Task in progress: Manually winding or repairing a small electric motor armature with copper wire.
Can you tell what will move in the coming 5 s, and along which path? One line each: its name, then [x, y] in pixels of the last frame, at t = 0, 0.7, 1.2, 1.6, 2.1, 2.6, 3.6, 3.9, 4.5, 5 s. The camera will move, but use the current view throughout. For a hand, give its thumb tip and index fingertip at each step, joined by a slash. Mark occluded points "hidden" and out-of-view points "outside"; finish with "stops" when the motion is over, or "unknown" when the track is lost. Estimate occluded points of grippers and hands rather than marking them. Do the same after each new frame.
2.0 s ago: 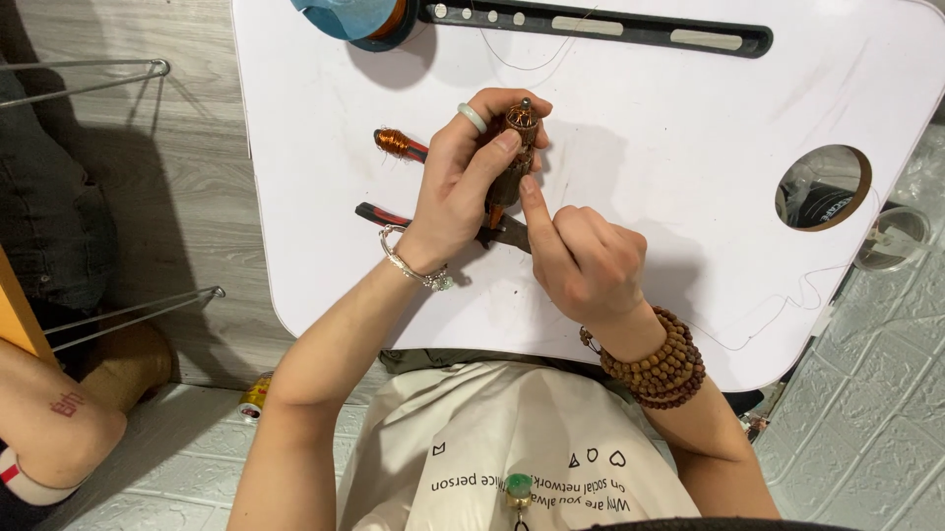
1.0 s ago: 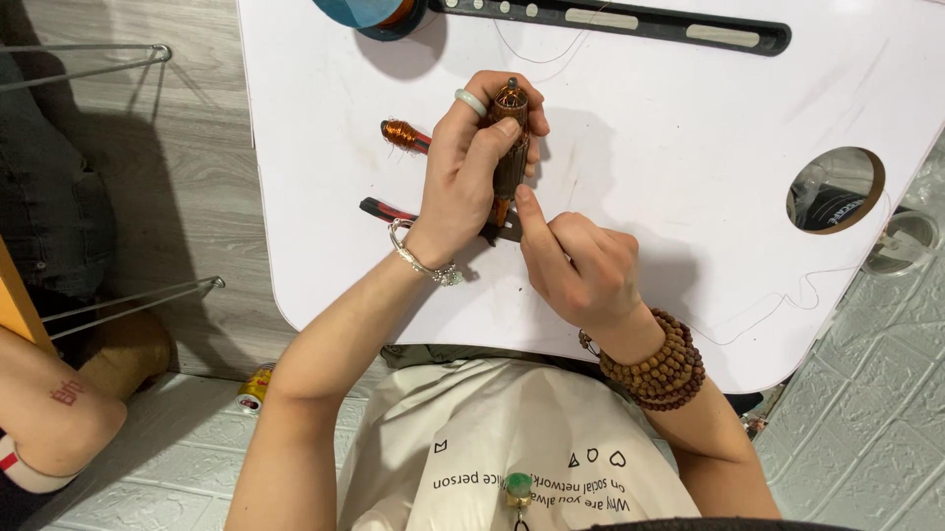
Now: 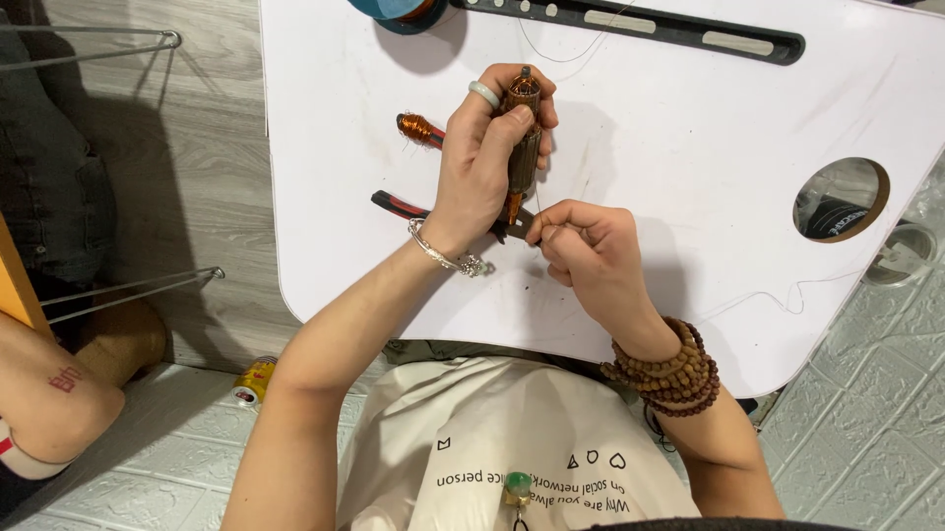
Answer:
small motor armature with copper windings: [521, 149] [520, 146] [520, 144] [519, 142] [506, 146] [525, 169] [546, 169] [546, 171] [553, 180] [575, 177]
thin copper wire strand: [719, 311] [730, 319] [725, 313] [719, 307] [709, 296] [717, 308] [730, 294] stops
left hand: [522, 111]/[548, 92] [519, 104]/[544, 85] [518, 100]/[544, 81] [513, 99]/[541, 80] [472, 97]/[501, 74] [502, 107]/[546, 93] [536, 200]/[571, 63] [541, 209]/[566, 65] [539, 227]/[574, 74] [566, 209]/[599, 90]
right hand: [550, 231]/[533, 242] [549, 235]/[534, 186] [548, 238]/[528, 191] [540, 241]/[520, 199] [509, 243]/[508, 206] [564, 196]/[556, 188] [589, 196]/[592, 189] [587, 200]/[591, 192] [582, 210]/[588, 199] [584, 212]/[593, 201]

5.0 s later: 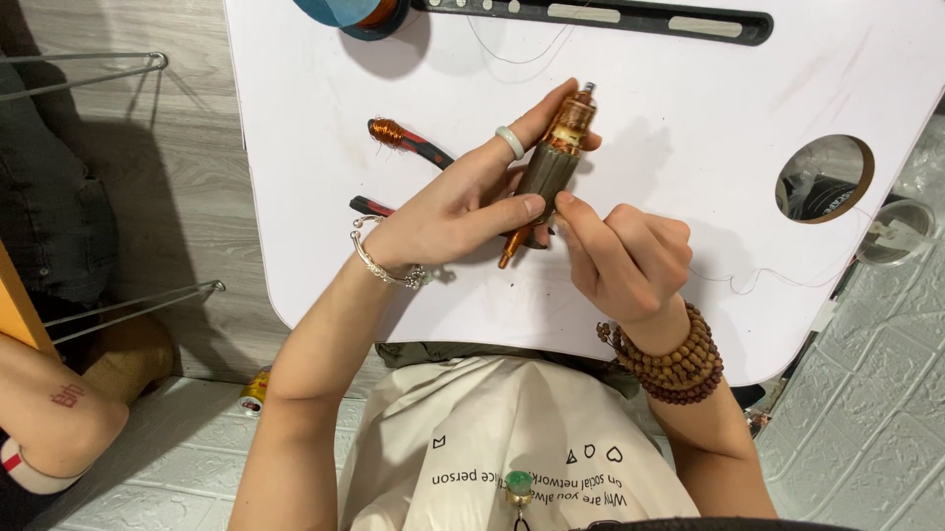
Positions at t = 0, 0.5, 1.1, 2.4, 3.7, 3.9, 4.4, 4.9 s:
thin copper wire strand: [718, 279] [722, 274] [724, 267] [740, 254] [719, 196] [721, 193] [723, 189] [732, 184]
left hand: [542, 205]/[567, 84] [517, 236]/[578, 113] [525, 244]/[582, 120] [551, 224]/[591, 124] [551, 184]/[572, 163] [558, 180]/[579, 159] [566, 184]/[585, 156] [569, 185]/[584, 157]
right hand: [563, 207]/[570, 196] [566, 209]/[557, 204] [587, 218]/[559, 204] [589, 188]/[602, 182] [572, 196]/[581, 198] [574, 191]/[586, 190] [589, 178]/[604, 177] [603, 176]/[612, 179]

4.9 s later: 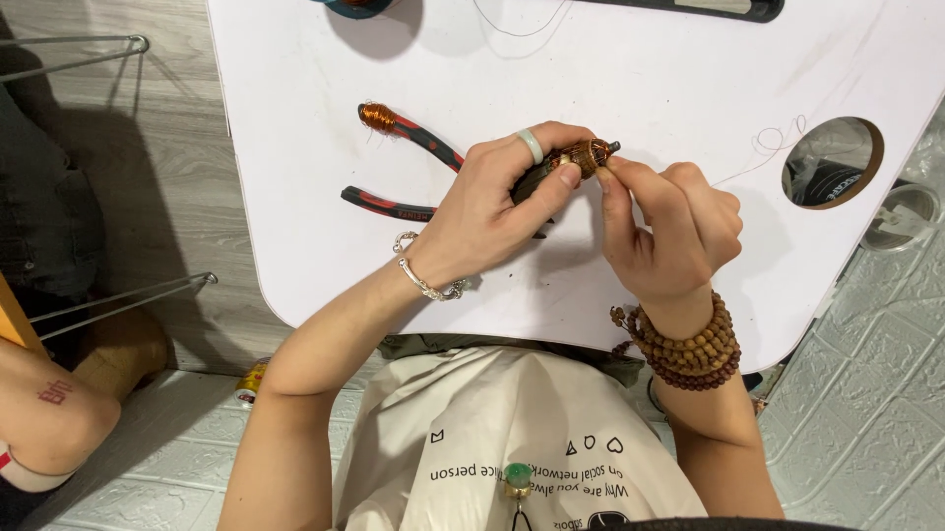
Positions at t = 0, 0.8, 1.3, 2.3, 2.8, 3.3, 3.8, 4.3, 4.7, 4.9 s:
small motor armature with copper windings: [548, 173] [542, 179] [546, 188] [549, 172] [547, 167] [552, 167] [547, 165] [544, 164] [538, 161] [533, 159]
thin copper wire strand: [750, 170] [748, 159] [752, 155] [715, 179] [717, 203] [719, 203] [726, 215] [721, 234] [703, 243] [692, 238]
left hand: [576, 171]/[592, 141] [575, 183]/[580, 161] [579, 196]/[587, 170] [575, 178]/[593, 149] [573, 167]/[594, 143] [567, 166]/[603, 140] [567, 166]/[593, 140] [571, 174]/[580, 140] [568, 160]/[577, 136] [564, 152]/[572, 137]
right hand: [612, 162]/[622, 164] [618, 158]/[625, 164] [620, 150]/[632, 153] [601, 180]/[608, 180] [595, 189]/[585, 179] [604, 187]/[591, 178] [608, 195]/[584, 177] [608, 217]/[576, 187] [593, 221]/[558, 192] [579, 224]/[550, 192]

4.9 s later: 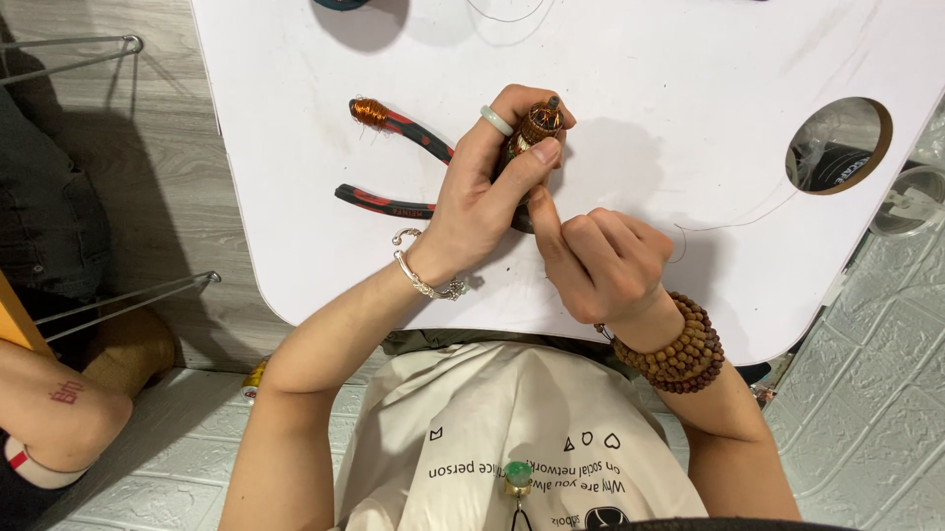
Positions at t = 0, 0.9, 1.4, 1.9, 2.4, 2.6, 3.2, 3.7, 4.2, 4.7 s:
small motor armature with copper windings: [521, 153] [516, 151] [507, 145] [500, 137] [500, 123] [497, 122] [494, 134] [496, 142] [490, 141] [485, 137]
thin copper wire strand: [685, 230] [672, 215] [660, 206] [659, 214] [655, 219] [661, 211] [670, 208] [658, 214] [670, 215] [676, 203]
left hand: [552, 146]/[561, 130] [537, 129]/[552, 116] [518, 112]/[540, 98] [498, 97]/[523, 78] [501, 112]/[484, 65] [504, 111]/[487, 67] [483, 114]/[496, 85] [467, 100]/[501, 93] [481, 111]/[499, 93] [470, 92]/[494, 81]
right hand: [571, 218]/[539, 186] [551, 199]/[530, 188] [532, 200]/[520, 195] [528, 204]/[517, 199] [509, 218]/[498, 204] [521, 215]/[517, 213] [546, 212]/[544, 210] [521, 241]/[520, 238] [533, 239]/[538, 234] [543, 217]/[543, 212]

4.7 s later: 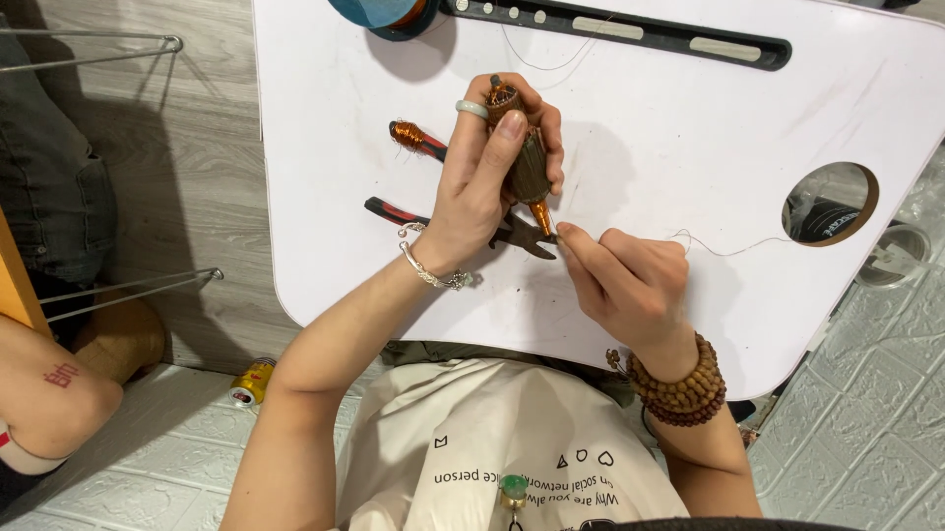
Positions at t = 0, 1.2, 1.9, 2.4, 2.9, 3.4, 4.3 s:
small motor armature with copper windings: [523, 159] [524, 155] [519, 146] [510, 146] [488, 130] [508, 136] [519, 151]
thin copper wire strand: [690, 236] [690, 235] [676, 239] [652, 235] [674, 202] [681, 239] [677, 247]
left hand: [516, 118]/[535, 110] [531, 151]/[533, 95] [545, 161]/[523, 98] [531, 159]/[508, 88] [510, 140]/[478, 69] [539, 149]/[506, 79] [541, 173]/[527, 92]
right hand: [563, 239]/[565, 233] [568, 229]/[566, 222] [558, 229]/[560, 219] [524, 225]/[524, 218] [563, 220]/[563, 218] [539, 219]/[555, 200] [581, 226]/[563, 204]

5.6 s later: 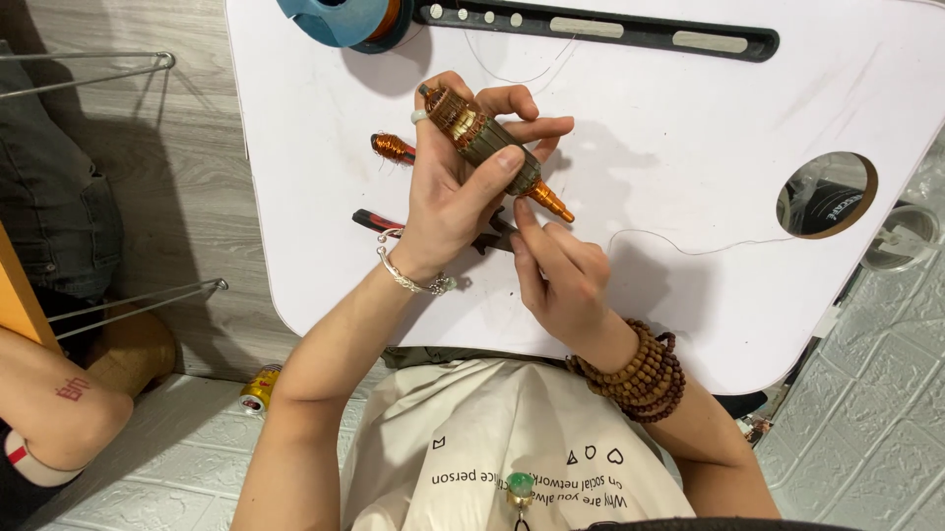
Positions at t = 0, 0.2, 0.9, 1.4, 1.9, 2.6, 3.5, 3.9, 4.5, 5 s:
small motor armature with copper windings: [493, 150] [495, 152] [511, 161] [521, 168] [536, 163] [548, 165] [555, 171] [555, 171] [560, 173] [565, 171]
thin copper wire strand: [644, 232] [649, 233] [697, 170] [713, 172] [714, 172] [702, 168] [680, 171] [679, 169] [682, 173] [689, 171]
left hand: [518, 154]/[487, 102] [507, 145]/[479, 87] [524, 155]/[508, 103] [529, 163]/[517, 86] [556, 167]/[569, 97] [546, 150]/[569, 95] [539, 163]/[584, 107] [529, 228]/[589, 111] [537, 234]/[589, 117] [536, 234]/[596, 106]
right hand: [521, 234]/[521, 199] [526, 226]/[522, 195] [545, 195]/[551, 188] [562, 191]/[565, 188] [561, 195]/[568, 194] [569, 207]/[552, 205] [563, 200]/[569, 200] stops

